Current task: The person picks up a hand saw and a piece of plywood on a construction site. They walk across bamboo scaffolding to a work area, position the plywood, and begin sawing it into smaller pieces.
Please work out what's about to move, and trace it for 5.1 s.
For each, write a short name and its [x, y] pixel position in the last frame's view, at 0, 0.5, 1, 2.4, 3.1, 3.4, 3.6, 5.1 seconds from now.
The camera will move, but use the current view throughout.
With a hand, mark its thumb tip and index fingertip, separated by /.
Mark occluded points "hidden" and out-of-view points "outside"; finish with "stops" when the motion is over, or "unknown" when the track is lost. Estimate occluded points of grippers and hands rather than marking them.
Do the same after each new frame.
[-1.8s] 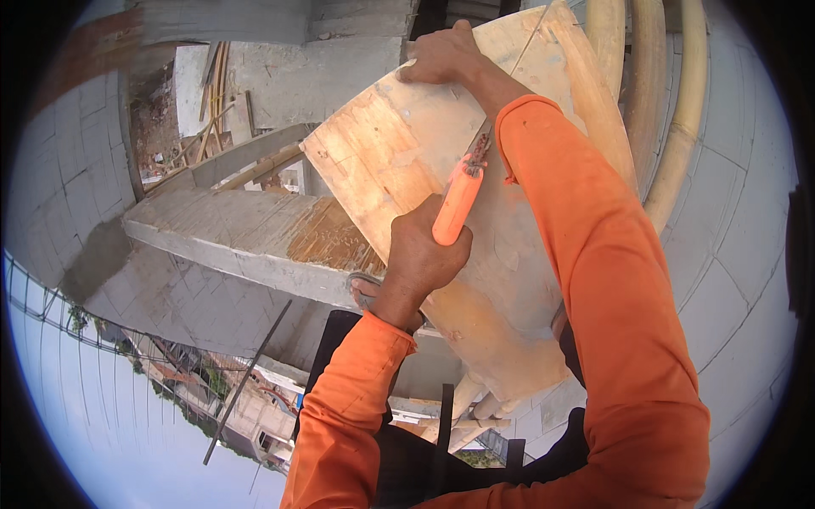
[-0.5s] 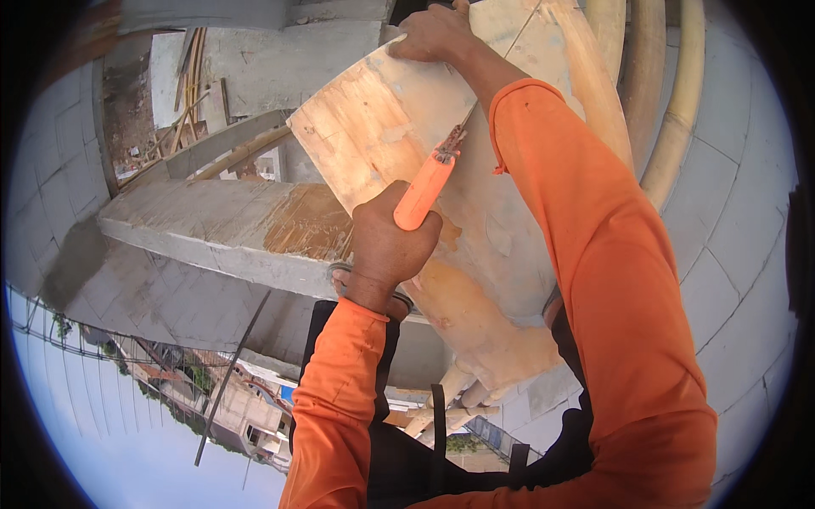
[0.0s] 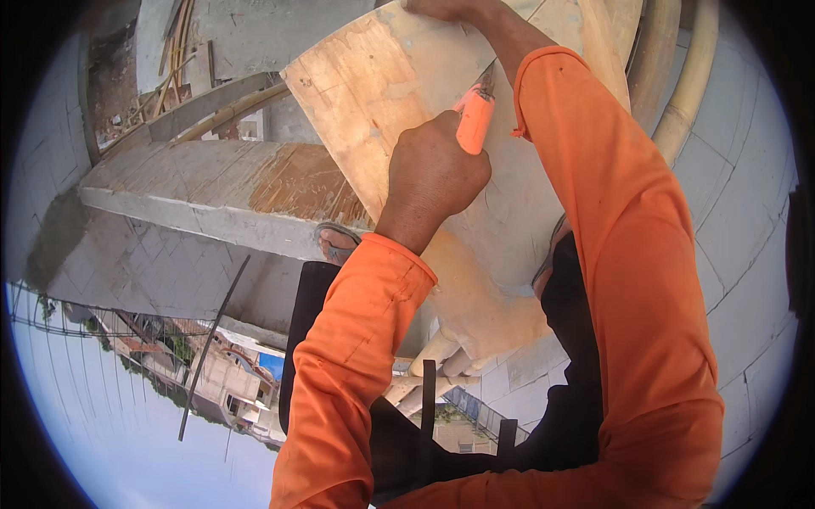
hand saw with orange handle: [481, 99] [473, 140] [433, 191] [417, 227] [437, 194] [389, 285] [407, 212] [402, 195]
triangular plywood piece: [382, 87] [389, 95] [392, 101] [413, 99] [408, 76] [413, 87] [401, 80] [397, 86]
left hand: [454, 195]/[446, 170] [444, 221]/[435, 207] [425, 273]/[421, 249] [402, 309]/[400, 283] [441, 225]/[439, 198] [381, 363]/[375, 360] [418, 283]/[417, 275] [404, 260]/[399, 253]
right hand: [407, 26]/[420, 13] [419, 16]/[428, 5] [433, 21]/[439, 9] [425, 23]/[446, 6] [328, 160]/[309, 142] [367, 166]/[364, 148] [359, 172]/[355, 155] [352, 171]/[351, 154]

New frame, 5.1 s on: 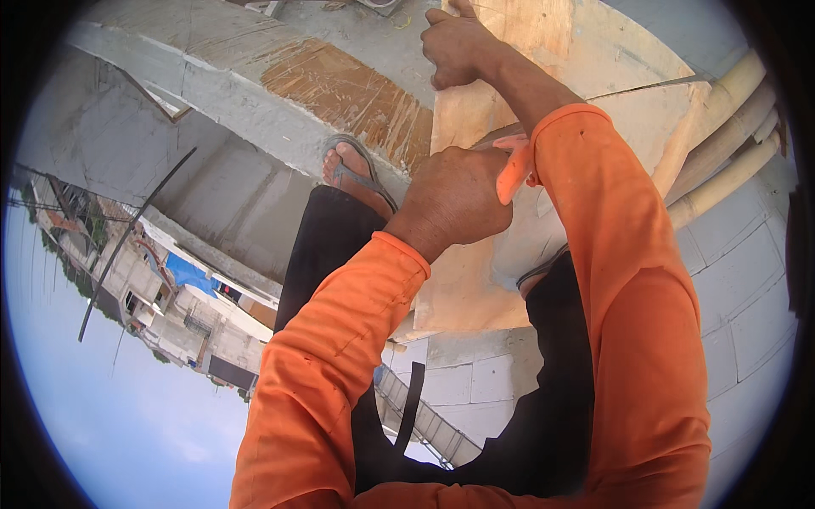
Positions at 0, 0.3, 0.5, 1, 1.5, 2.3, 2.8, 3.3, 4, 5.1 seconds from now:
hand saw with orange handle: [513, 150] [479, 197] [515, 165] [486, 185] [475, 181] [450, 171] [417, 179] [415, 180] [254, 274] [491, 110]
triangular plywood piece: [541, 51] [556, 61] [551, 55] [558, 64] [554, 53] [543, 43] [548, 39] [538, 43] hidden outside
left hand: [478, 212]/[475, 203] [425, 265]/[433, 249] [479, 215]/[476, 204] [450, 247]/[449, 237] [439, 271]/[439, 260] [422, 252]/[418, 243] [405, 258]/[398, 249] [393, 257]/[390, 250] [292, 376]/[284, 366] [448, 139]/[434, 127]
right hand: [440, 91]/[445, 74] [448, 91]/[452, 76] [445, 86]/[447, 68] [458, 91]/[466, 73] [457, 84]/[469, 69] [460, 84]/[467, 67] [462, 89]/[471, 73] [463, 90]/[466, 75] unknown

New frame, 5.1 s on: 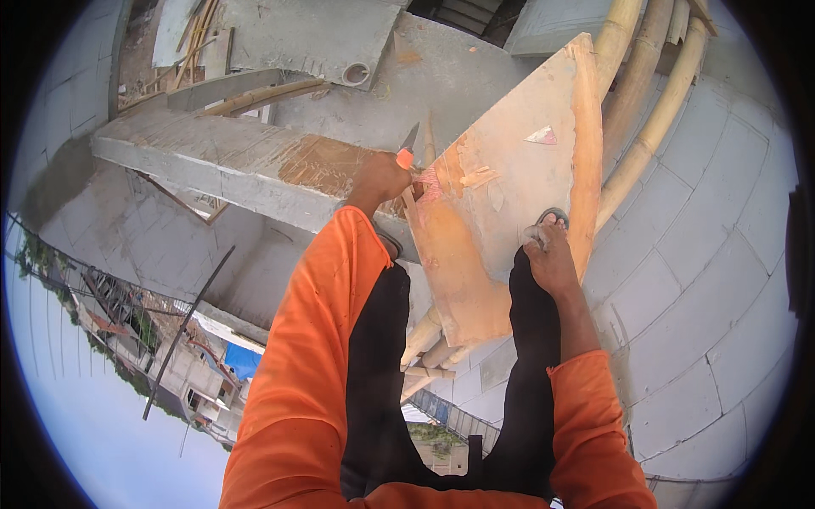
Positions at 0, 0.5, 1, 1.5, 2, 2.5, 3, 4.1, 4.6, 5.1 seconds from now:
hand saw with orange handle: [407, 146] [280, 212] [251, 279] [216, 274] [247, 198] [284, 261] stops
left hand: [399, 175]/[390, 171] [297, 290]/[289, 287] [301, 343]/[295, 341] [281, 340]/[274, 342] [308, 213]/[293, 211] [343, 287]/[338, 281] [304, 250]/[304, 247] unknown
right hand: [534, 237]/[537, 225] [416, 173]/[416, 163] [424, 201]/[422, 192] [429, 206]/[421, 185] [416, 179]/[426, 177] [521, 188]/[523, 170] [673, 487]/[685, 490] [687, 505]/[681, 503] [683, 508]/outside [654, 507]/outside

